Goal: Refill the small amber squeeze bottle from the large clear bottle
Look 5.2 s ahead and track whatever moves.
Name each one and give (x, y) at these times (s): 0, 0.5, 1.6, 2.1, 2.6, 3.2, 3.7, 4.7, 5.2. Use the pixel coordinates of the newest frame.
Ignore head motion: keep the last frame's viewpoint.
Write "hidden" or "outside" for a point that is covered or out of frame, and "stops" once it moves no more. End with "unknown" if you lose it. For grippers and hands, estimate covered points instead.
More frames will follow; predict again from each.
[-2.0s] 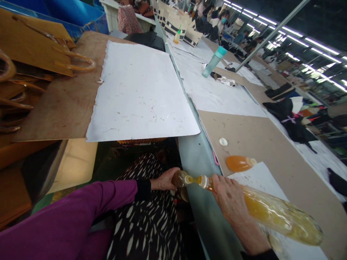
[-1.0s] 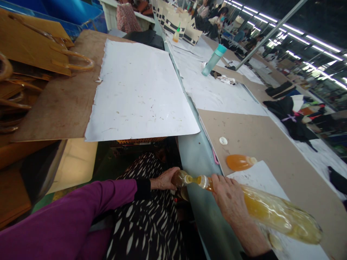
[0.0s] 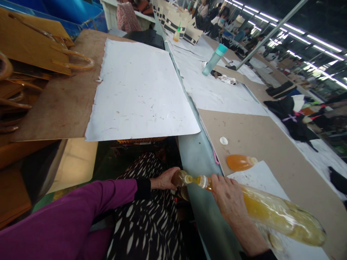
large clear plastic bottle: (260, 206) (261, 206) (260, 205) (261, 205) (261, 206) (262, 206) (264, 206) (269, 209) (269, 209)

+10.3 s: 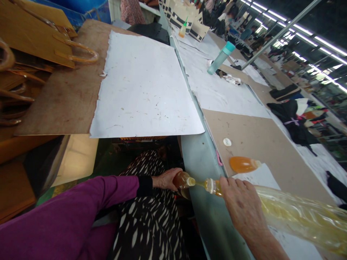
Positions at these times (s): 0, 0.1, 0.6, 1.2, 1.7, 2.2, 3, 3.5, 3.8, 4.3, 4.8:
large clear plastic bottle: (277, 210) (277, 210) (277, 209) (276, 207) (276, 206) (275, 205) (275, 204) stops

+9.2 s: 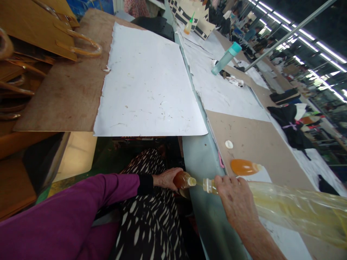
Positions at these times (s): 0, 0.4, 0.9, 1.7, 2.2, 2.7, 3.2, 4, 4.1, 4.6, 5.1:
large clear plastic bottle: (274, 203) (272, 203) (271, 200) (270, 200) (271, 200) (272, 200) (270, 198) (268, 196) stops

